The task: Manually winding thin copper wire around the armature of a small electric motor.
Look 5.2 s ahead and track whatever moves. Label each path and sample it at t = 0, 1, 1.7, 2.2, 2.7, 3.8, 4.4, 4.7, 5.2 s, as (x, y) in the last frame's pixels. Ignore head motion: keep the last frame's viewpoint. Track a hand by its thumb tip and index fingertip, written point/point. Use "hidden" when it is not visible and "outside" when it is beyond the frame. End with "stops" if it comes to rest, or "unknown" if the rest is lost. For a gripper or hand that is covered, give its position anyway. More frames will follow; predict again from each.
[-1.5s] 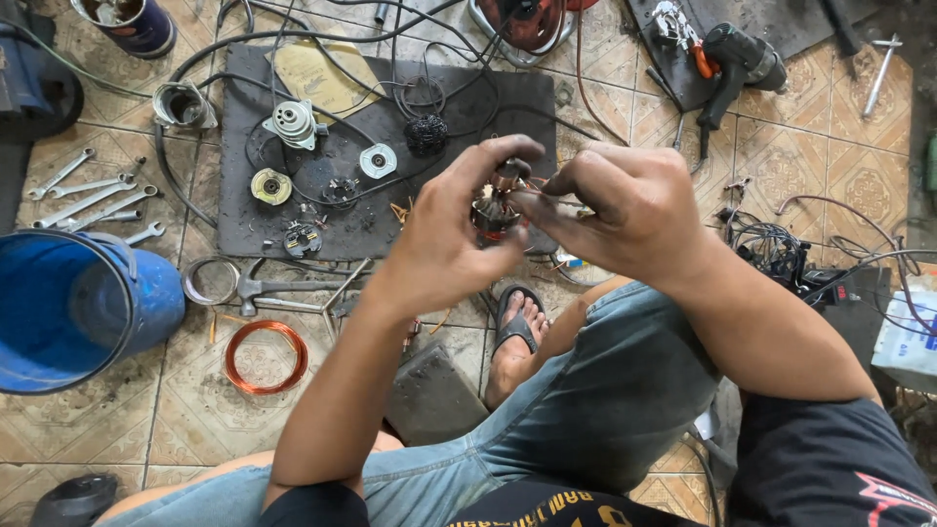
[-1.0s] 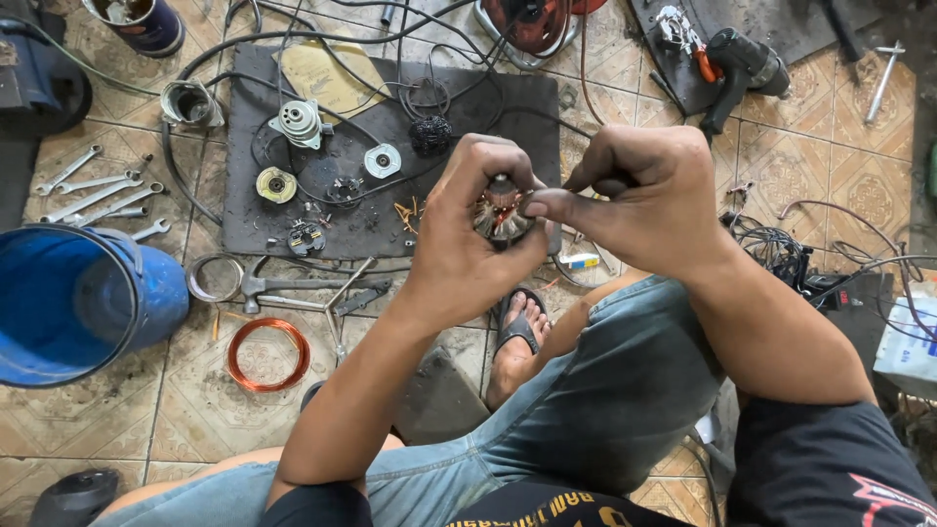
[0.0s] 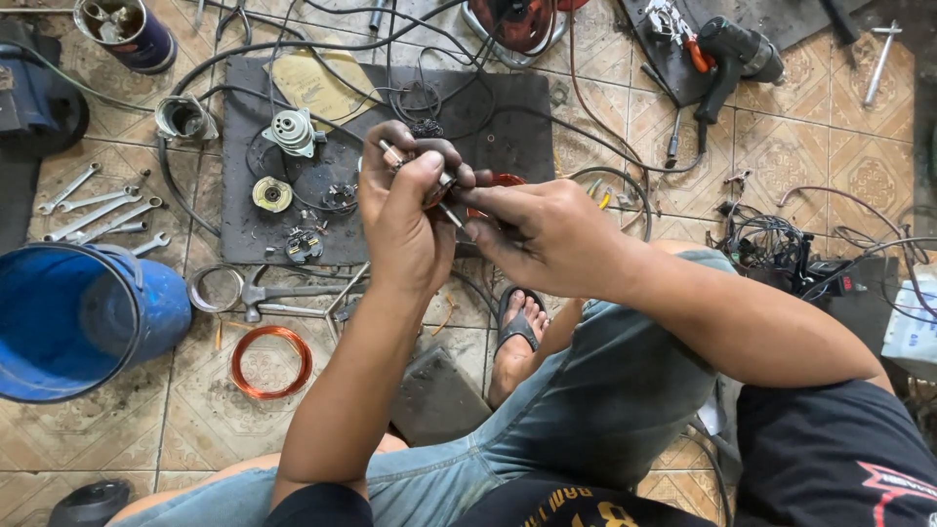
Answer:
small motor armature: (425, 183) (471, 142) (455, 156) (437, 145) (447, 149) (425, 141) (422, 140) (431, 142) (443, 142)
thin copper wire: (460, 198) (505, 172) (502, 153) (500, 151) (516, 155) (464, 164) (474, 178) (481, 184) (490, 183)
left hand: (431, 155)/(398, 145) (470, 175)/(466, 111) (471, 209)/(440, 104) (458, 198)/(428, 95) (467, 206)/(445, 100) (464, 202)/(425, 93) (459, 200)/(415, 89) (464, 200)/(427, 91) (469, 190)/(441, 91)
right hand: (478, 224)/(463, 212) (505, 195)/(493, 156) (521, 174)/(508, 158) (575, 61)/outside outside (491, 194)/(475, 170) (497, 206)/(478, 182) (500, 210)/(477, 188) (507, 211)/(486, 183)

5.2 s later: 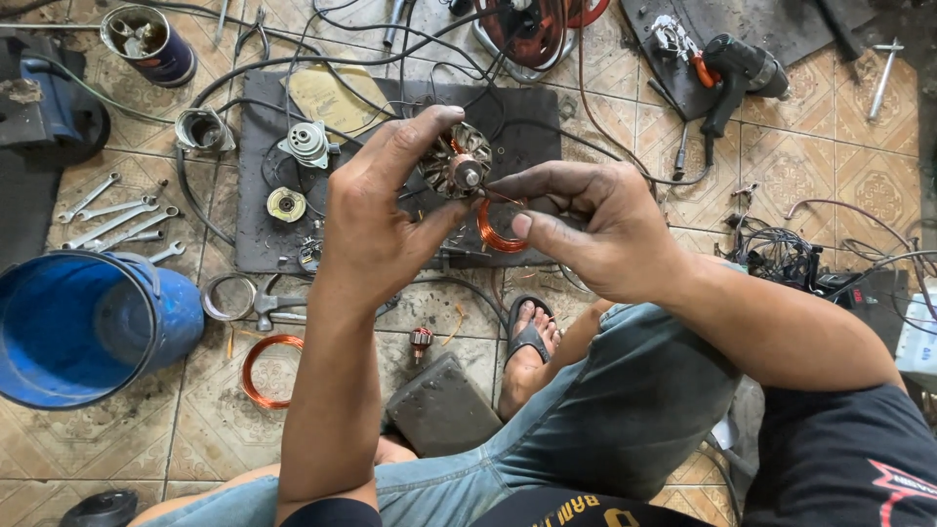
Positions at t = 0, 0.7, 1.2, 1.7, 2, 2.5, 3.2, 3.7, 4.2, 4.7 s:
small motor armature: (455, 161) (477, 200) (486, 241) (449, 241) (384, 179) (429, 152) (469, 174) (476, 191) (487, 198) (475, 234)
thin copper wire: (501, 201) (499, 209) (520, 236) (491, 220) (451, 204) (484, 205) (513, 195) (518, 201) (513, 200) (517, 216)
left hand: (480, 207)/(455, 112) (512, 217)/(498, 165) (517, 271)/(514, 215) (488, 262)/(467, 195) (387, 173)/(380, 140) (409, 154)/(424, 108) (483, 209)/(480, 132) (492, 250)/(501, 149) (518, 212)/(498, 164) (529, 255)/(498, 208)
right hand: (518, 228)/(497, 201) (509, 208)/(495, 198) (526, 235)/(557, 215) (509, 229)/(516, 208) (481, 231)/(457, 211) (493, 221)/(470, 201) (531, 197)/(547, 196) (521, 200)/(532, 189) (505, 209)/(519, 198) (529, 220)/(575, 214)

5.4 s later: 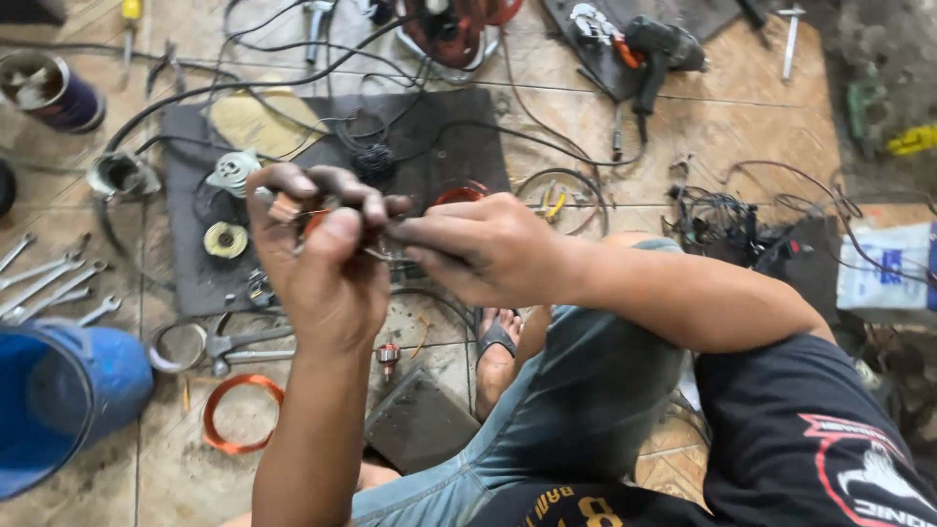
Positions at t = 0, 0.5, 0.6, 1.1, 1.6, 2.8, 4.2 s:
small motor armature: (325, 222) (378, 176) (378, 173) (390, 181) (414, 200) (398, 228) (393, 179)
thin copper wire: (392, 237) (418, 209) (423, 205) (438, 200) (449, 191) (428, 208) (423, 203)
left hand: (350, 218)/(299, 190) (361, 202)/(347, 133) (374, 192)/(350, 132) (405, 193)/(379, 130) (434, 247)/(421, 163) (445, 234)/(410, 191) (380, 187)/(362, 150)
right hand: (420, 251)/(392, 233) (430, 234)/(416, 205) (438, 223)/(427, 204) (449, 197)/(488, 203) (453, 197)/(476, 188) (436, 210)/(499, 195) (433, 213)/(417, 211)

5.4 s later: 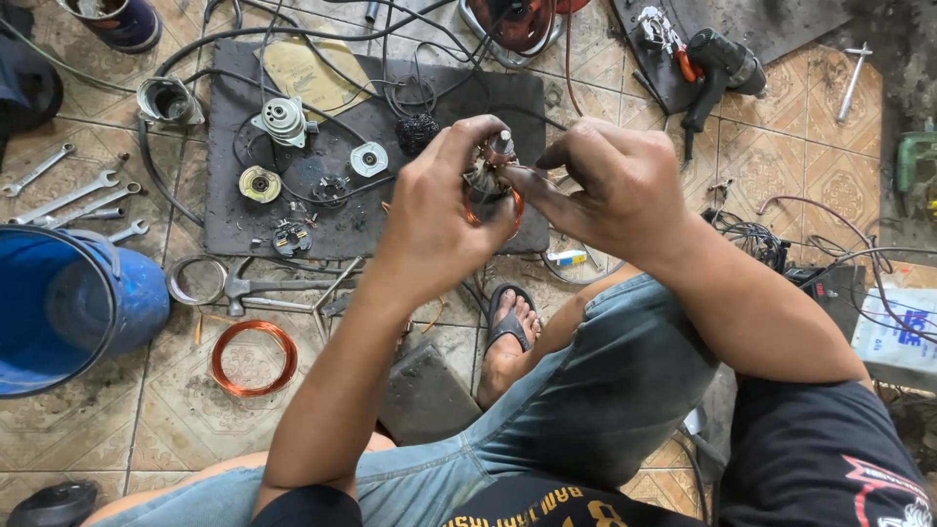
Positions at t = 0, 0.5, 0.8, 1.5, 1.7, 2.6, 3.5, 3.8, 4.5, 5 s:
small motor armature: (488, 170) (489, 194) (479, 207) (437, 201) (418, 188) (450, 142) (492, 185) (490, 187) (472, 227) (405, 175)
thin copper wire: (518, 170) (511, 185) (516, 187) (497, 188) (477, 210) (503, 177) (531, 178) (532, 185) (515, 206) (463, 205)
left hand: (505, 205)/(501, 125) (527, 200)/(514, 167) (532, 217)/(496, 183) (489, 219)/(440, 167) (457, 198)/(412, 150) (459, 153)/(440, 89) (507, 236)/(512, 139) (516, 224)/(517, 142) (521, 239)/(494, 208) (428, 171)/(392, 139)
right hand: (514, 172)/(550, 169) (516, 181)/(557, 180) (529, 169)/(563, 172) (515, 205)/(509, 187) (495, 220)/(481, 209) (526, 182)/(553, 194) (534, 184)/(587, 179) (510, 190)/(562, 185) (531, 202)/(583, 197) (493, 220)/(462, 191)

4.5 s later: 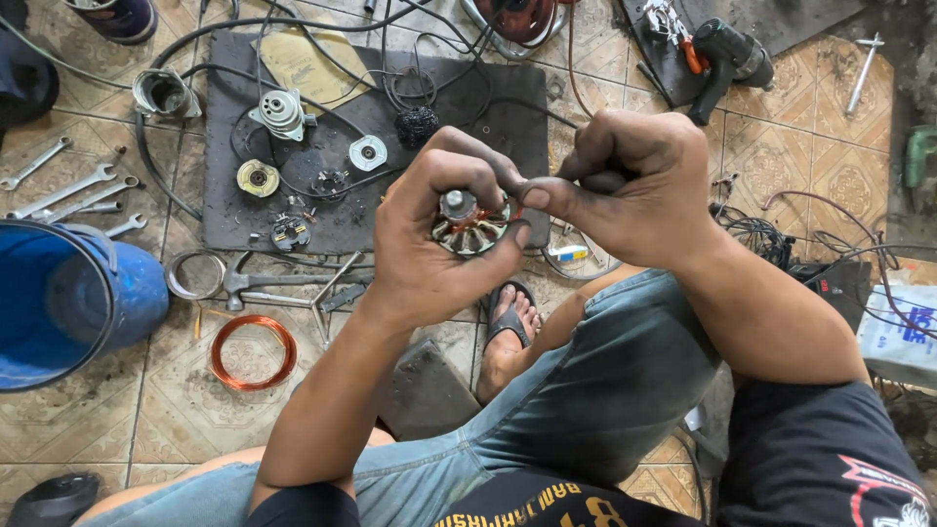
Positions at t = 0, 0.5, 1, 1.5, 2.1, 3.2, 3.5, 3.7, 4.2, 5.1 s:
small motor armature: (470, 222) (402, 169) (463, 137) (469, 151) (473, 154) (490, 180) (495, 182) (497, 182) (504, 184) (515, 181)
thin copper wire: (515, 201) (462, 200) (500, 171) (523, 178) (530, 182) (537, 186) (538, 186) (541, 183) (550, 176) (569, 163)
left hand: (521, 235)/(492, 204) (425, 165)/(388, 132) (448, 159)/(440, 91) (491, 174)/(473, 99) (478, 146)/(476, 111) (476, 136)/(485, 123) (466, 141)/(519, 158) (496, 189)/(522, 163) (512, 213)/(530, 167) (525, 211)/(539, 157)
right hand: (532, 197)/(585, 192) (493, 215)/(460, 186) (520, 194)/(493, 165) (527, 176)/(564, 189) (531, 174)/(577, 195) (535, 181)/(581, 184) (537, 179)/(580, 186) (540, 174)/(583, 181) (535, 176)/(581, 172) (538, 168)/(602, 161)

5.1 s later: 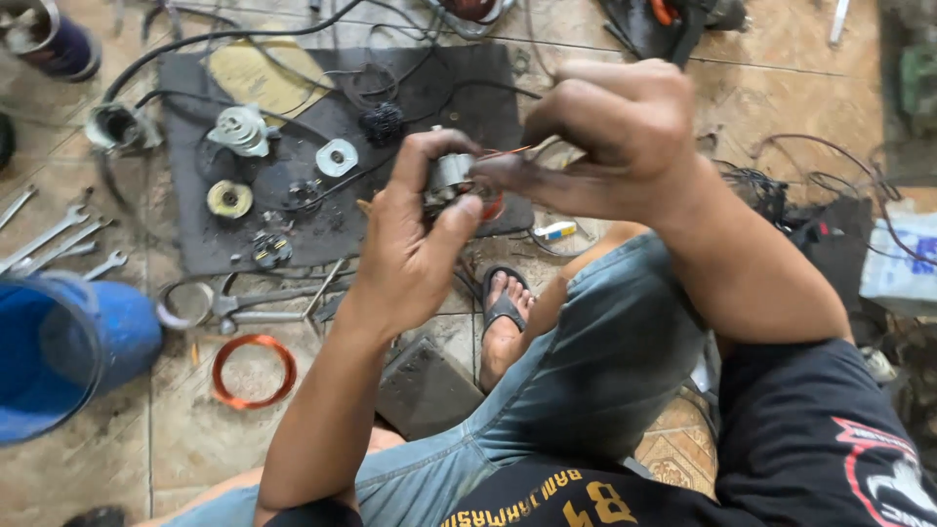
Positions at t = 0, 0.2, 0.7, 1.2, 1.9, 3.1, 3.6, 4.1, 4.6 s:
small motor armature: (452, 179) (451, 181) (460, 188) (468, 207) (438, 198) (420, 237) (367, 180) (409, 139) (425, 160)
thin copper wire: (505, 152) (501, 152) (523, 137) (515, 154) (478, 181) (474, 206) (412, 204) (447, 175) (478, 186)
left hand: (468, 207)/(474, 150) (468, 209)/(463, 145) (475, 222)/(471, 137) (478, 248)/(449, 107) (492, 213)/(454, 166) (483, 244)/(433, 222) (372, 141)/(339, 142) (416, 158)/(391, 91) (440, 174)/(422, 97)
right hand: (476, 161)/(538, 146) (479, 164)/(528, 145) (488, 170)/(527, 141) (488, 181)/(518, 160) (467, 191)/(534, 185) (480, 199)/(538, 210) (424, 212)/(472, 251) (464, 201)/(462, 185) (481, 173)/(537, 191)

